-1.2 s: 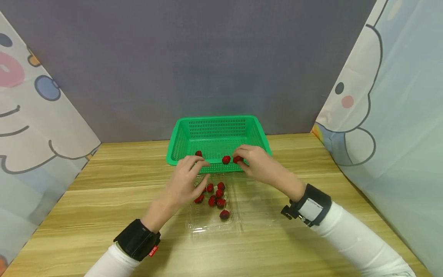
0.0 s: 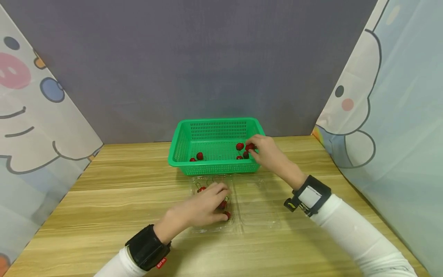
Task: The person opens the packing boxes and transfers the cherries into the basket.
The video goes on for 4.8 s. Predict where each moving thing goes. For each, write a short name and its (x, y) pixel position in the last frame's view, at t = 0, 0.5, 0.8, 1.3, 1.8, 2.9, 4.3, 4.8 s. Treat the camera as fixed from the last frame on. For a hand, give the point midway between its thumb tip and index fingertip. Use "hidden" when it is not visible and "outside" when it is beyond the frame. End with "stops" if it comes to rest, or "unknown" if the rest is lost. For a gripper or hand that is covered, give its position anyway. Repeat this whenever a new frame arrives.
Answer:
pair of red cherries: (225, 212) (225, 212) (225, 212) (225, 212) (225, 212) (224, 222) (221, 205) (219, 194)
left hand: (229, 210) (228, 216) (226, 217) (225, 219) (227, 213) (228, 215) (224, 198) (219, 185)
right hand: (247, 148) (249, 147) (251, 147) (253, 148) (253, 149) (251, 150) (244, 159) (235, 174)

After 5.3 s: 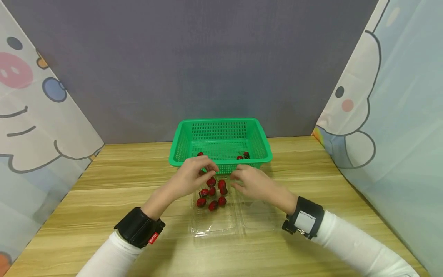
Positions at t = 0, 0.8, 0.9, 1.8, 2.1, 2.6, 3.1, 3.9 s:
pair of red cherries: (217, 183) (209, 165) (208, 163) (200, 154) (197, 152) (196, 155) hidden hidden
left hand: (215, 176) (205, 157) (203, 154) (194, 144) (191, 143) (190, 147) (189, 149) (189, 151)
right hand: (230, 187) (221, 200) (220, 202) (215, 211) stops

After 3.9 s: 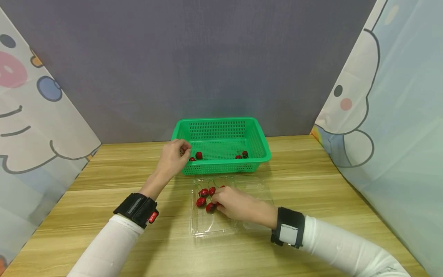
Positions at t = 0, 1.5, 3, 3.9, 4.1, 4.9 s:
pair of red cherries: (213, 207) (226, 182) (250, 150) (252, 151) hidden hidden
pair of red cherries: (217, 189) (217, 189) (217, 189) hidden hidden (225, 197)
left hand: (187, 151) (192, 154) (220, 193) (226, 199) (226, 199) (222, 203)
right hand: (215, 212) (226, 186) (251, 152) (253, 153) (253, 154) (254, 157)

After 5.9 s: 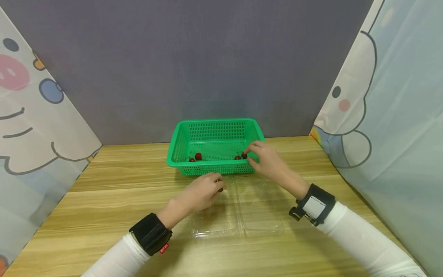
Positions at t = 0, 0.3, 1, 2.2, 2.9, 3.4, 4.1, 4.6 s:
pair of red cherries: (220, 189) (217, 184) (210, 172) (206, 155) (200, 152) (197, 150) (194, 149) (192, 153)
pair of red cherries: hidden (202, 201) (202, 201) (202, 201) (203, 205) (205, 204) (211, 195) (211, 188)
left hand: (222, 193) (218, 188) (211, 177) (208, 160) (202, 154) (197, 152) (194, 151) (193, 155)
right hand: (246, 159) (239, 166) (217, 195) (201, 213) (204, 218) (205, 216) (213, 203) (213, 195)

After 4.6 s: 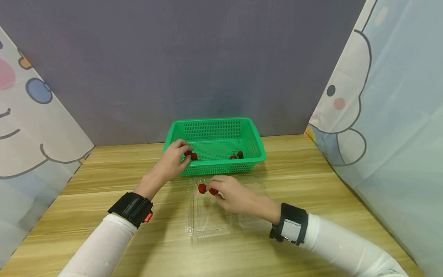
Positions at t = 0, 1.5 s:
pair of red cherries: (208, 189) (222, 165)
right hand: (209, 196) (223, 171)

